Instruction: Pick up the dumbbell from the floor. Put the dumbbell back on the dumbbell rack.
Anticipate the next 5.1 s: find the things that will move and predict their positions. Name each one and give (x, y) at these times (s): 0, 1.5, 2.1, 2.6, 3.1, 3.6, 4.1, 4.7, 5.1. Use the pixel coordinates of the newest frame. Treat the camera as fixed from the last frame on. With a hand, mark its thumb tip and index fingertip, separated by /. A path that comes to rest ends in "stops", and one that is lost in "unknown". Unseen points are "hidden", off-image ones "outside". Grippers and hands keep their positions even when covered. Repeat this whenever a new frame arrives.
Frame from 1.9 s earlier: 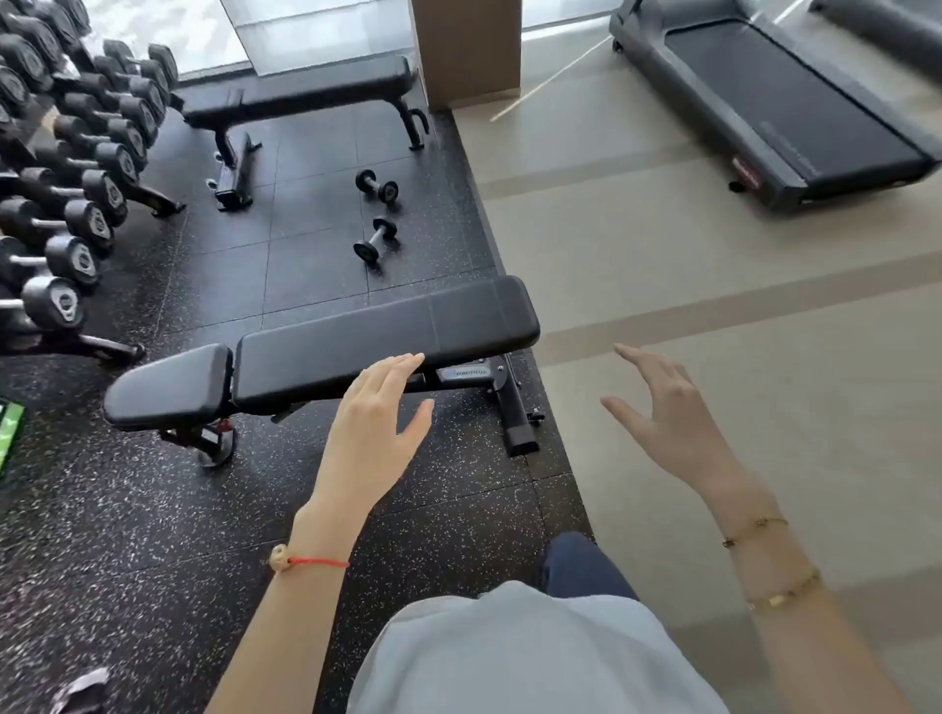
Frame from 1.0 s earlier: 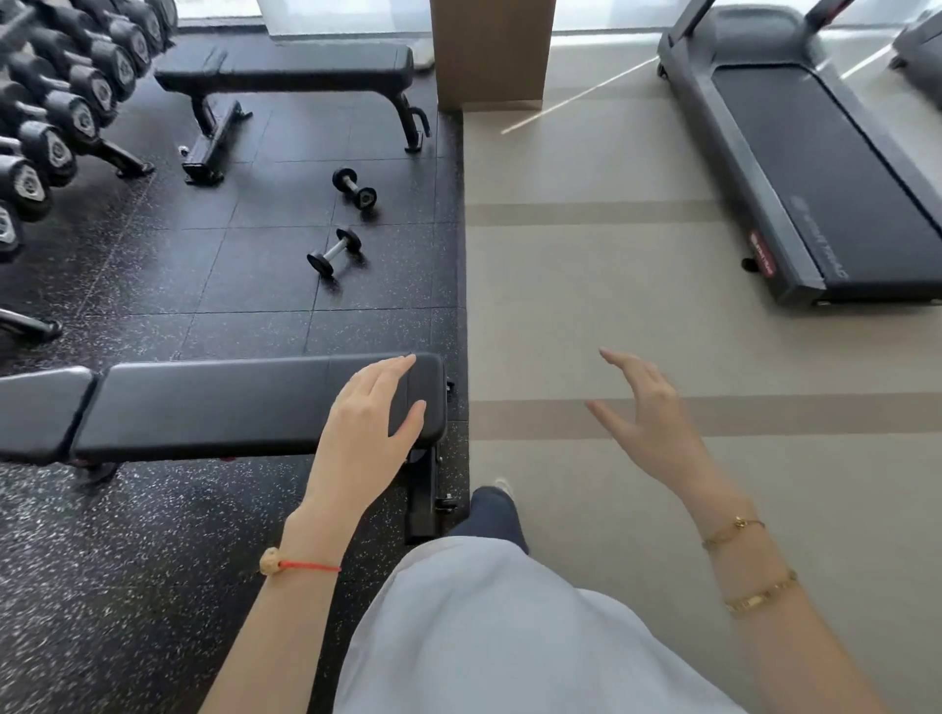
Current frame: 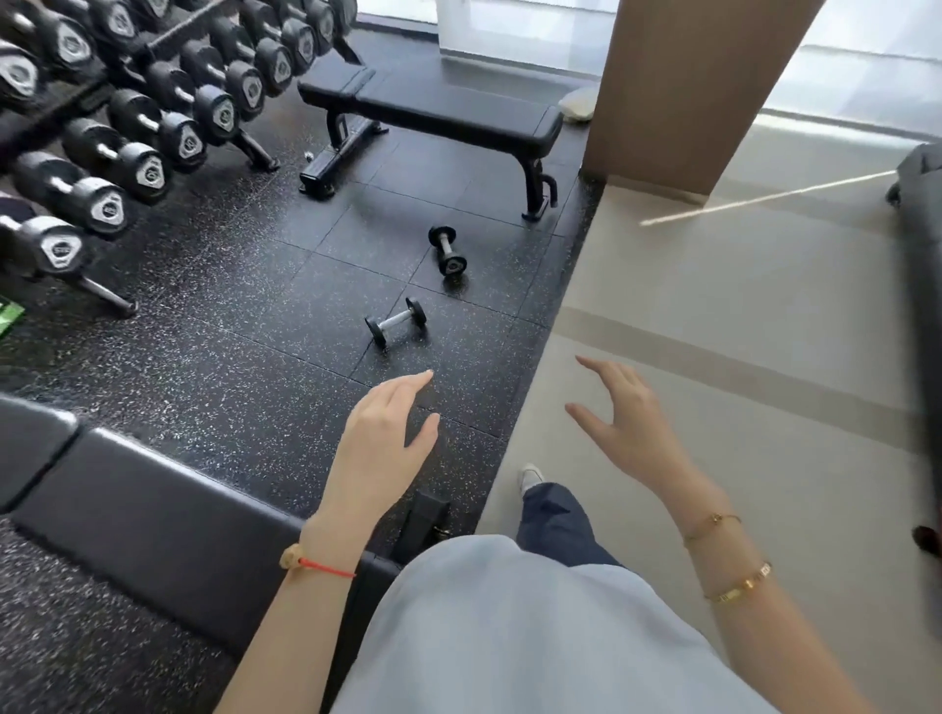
small black dumbbell with chrome handle: (396, 321) (396, 321) (396, 321) (393, 321) (388, 296) (371, 189) (332, 117) (251, 46) outside
left hand: (432, 416)/(427, 373) (316, 150)/(316, 147) (372, 286)/(372, 283) (382, 319)/(385, 320) (376, 296)/(377, 295) (353, 180)/(358, 183) (309, 107)/(314, 111) (230, 32)/(233, 34) outside
right hand: (571, 406)/(579, 362) (390, 150)/(389, 145) (393, 278)/(391, 275) (397, 316)/(396, 319) (388, 290)/(390, 291) (373, 183)/(375, 185) (333, 105)/(335, 111) (252, 39)/(256, 45) outside

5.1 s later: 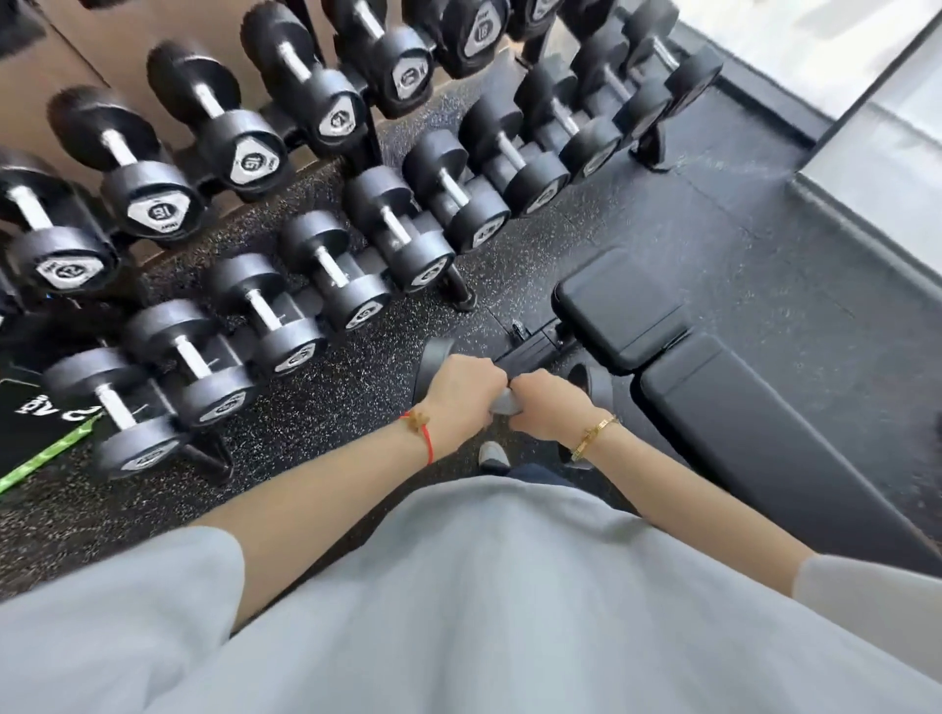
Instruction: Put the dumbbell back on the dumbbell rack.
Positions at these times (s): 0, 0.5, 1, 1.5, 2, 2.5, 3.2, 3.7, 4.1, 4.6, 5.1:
small black dumbbell with chrome handle: (509, 400) (544, 231) (593, 80) outside outside outside outside outside outside outside outside
left hand: (482, 399)/(486, 384) (524, 219)/(528, 213) (574, 59)/(581, 61) outside outside outside outside outside outside outside outside
right hand: (518, 414)/(519, 406) (553, 239)/(554, 238) (600, 82)/(603, 85) outside outside outside outside outside outside outside outside

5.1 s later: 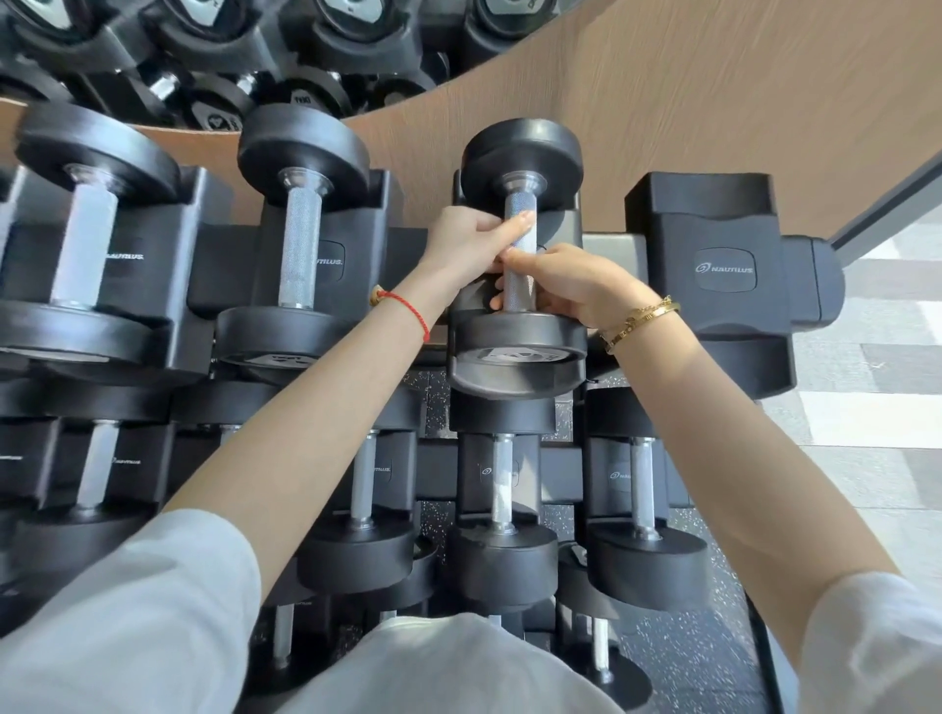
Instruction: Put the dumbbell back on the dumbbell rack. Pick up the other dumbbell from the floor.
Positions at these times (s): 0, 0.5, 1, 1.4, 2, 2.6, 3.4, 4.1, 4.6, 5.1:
left hand: (526, 218)/(506, 260) (481, 272)/(479, 253) (389, 465)/(393, 416) (300, 698)/(306, 638) outside outside outside outside unknown
right hand: (495, 249)/(495, 277) (576, 295)/(582, 272) (583, 481)/(591, 414) (542, 668)/(553, 595) outside outside outside outside outside unknown

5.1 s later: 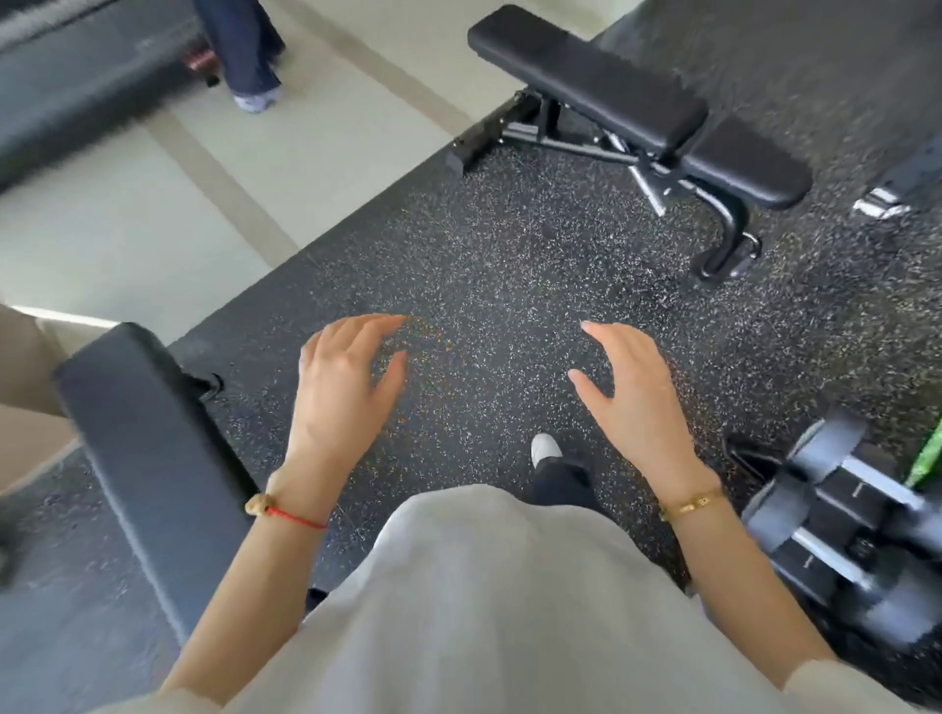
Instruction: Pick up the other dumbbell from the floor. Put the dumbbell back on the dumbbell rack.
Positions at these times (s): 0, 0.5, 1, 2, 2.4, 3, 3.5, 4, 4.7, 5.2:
small black dumbbell with chrome handle: (335, 353) (335, 353) (335, 353) (335, 353) (335, 353) (335, 353) (335, 354) (335, 352) (273, 263) (224, 184)
left hand: (395, 357)/(395, 324) (389, 241)/(372, 217) (359, 205)/(338, 190) (166, 185)/(146, 182) (189, 230)/(172, 230) (289, 325)/(278, 326) (327, 357)/(323, 358) (324, 358)/(325, 357) (255, 259)/(251, 262) (197, 169)/(193, 172)
right hand: (576, 371)/(587, 326) (525, 177)/(513, 141) (451, 129)/(432, 105) (227, 114)/(204, 108) (221, 164)/(202, 165) (297, 297)/(285, 300) (334, 342)/(327, 343) (330, 337)/(329, 340) (263, 239)/(259, 239) (208, 143)/(205, 145)

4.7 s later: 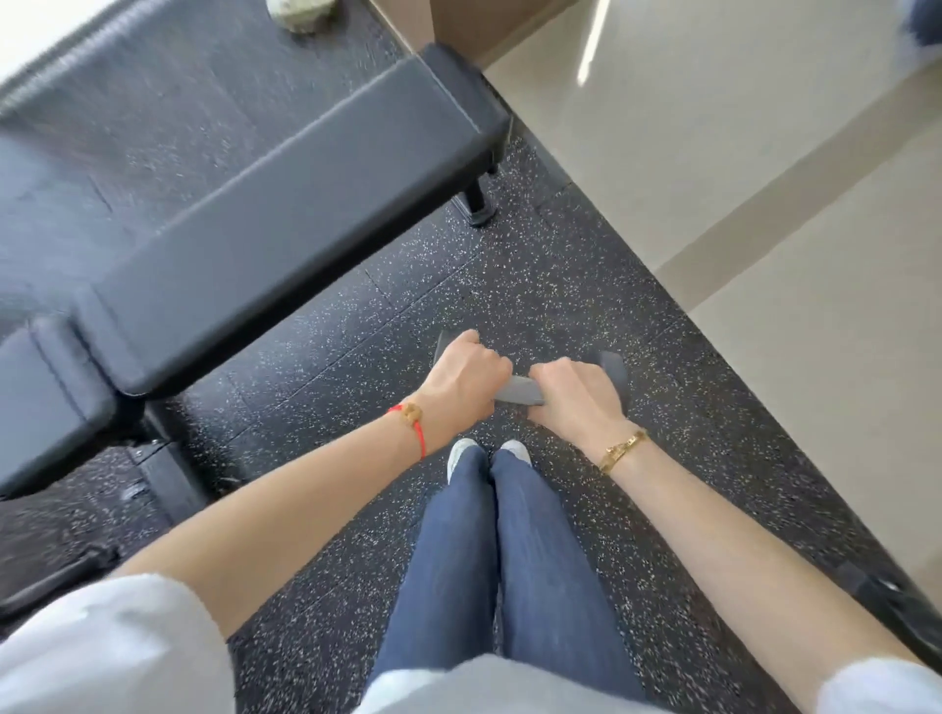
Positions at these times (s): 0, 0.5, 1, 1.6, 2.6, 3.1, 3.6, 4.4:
small black dumbbell with chrome handle: (523, 390) (600, 408) (624, 192) outside outside outside outside outside
left hand: (492, 391)/(492, 379) (553, 410)/(546, 399) (585, 167)/(568, 163) outside outside outside outside outside
right hand: (536, 402)/(539, 392) (647, 428)/(646, 414) (666, 197)/(663, 184) outside outside outside outside outside

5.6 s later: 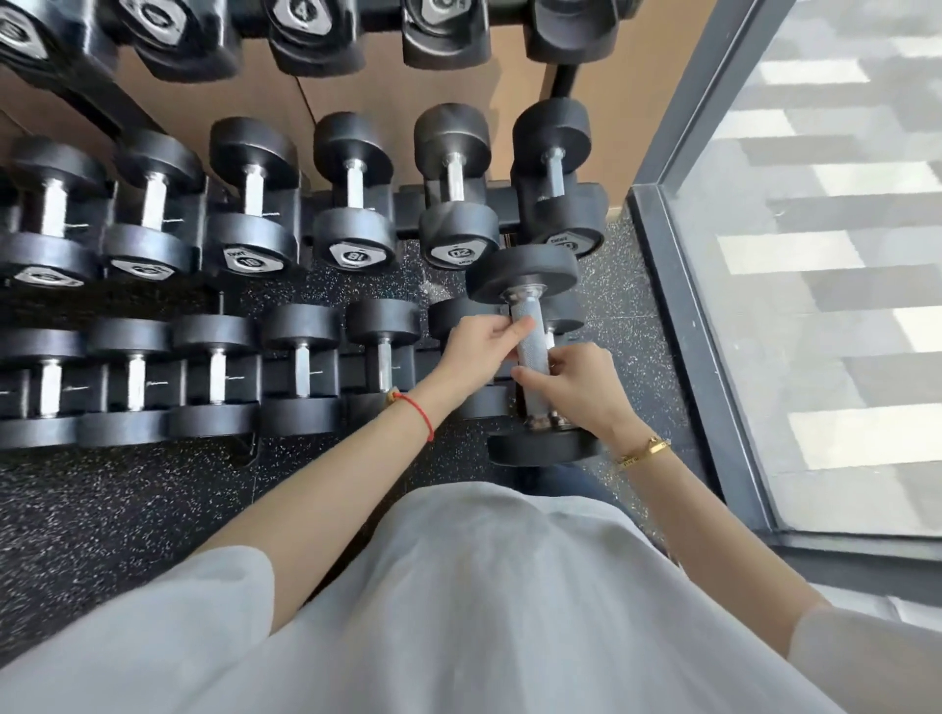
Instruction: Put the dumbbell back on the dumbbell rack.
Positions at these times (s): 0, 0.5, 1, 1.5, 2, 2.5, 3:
small black dumbbell with chrome handle: (533, 355) (573, 208) (589, 80) outside outside outside outside
left hand: (530, 319)/(526, 349) (568, 173)/(566, 201) (583, 58)/(574, 96) outside outside outside outside
right hand: (518, 367)/(557, 391) (561, 218)/(588, 236) (580, 81)/(596, 111) outside/(594, 11) outside outside outside

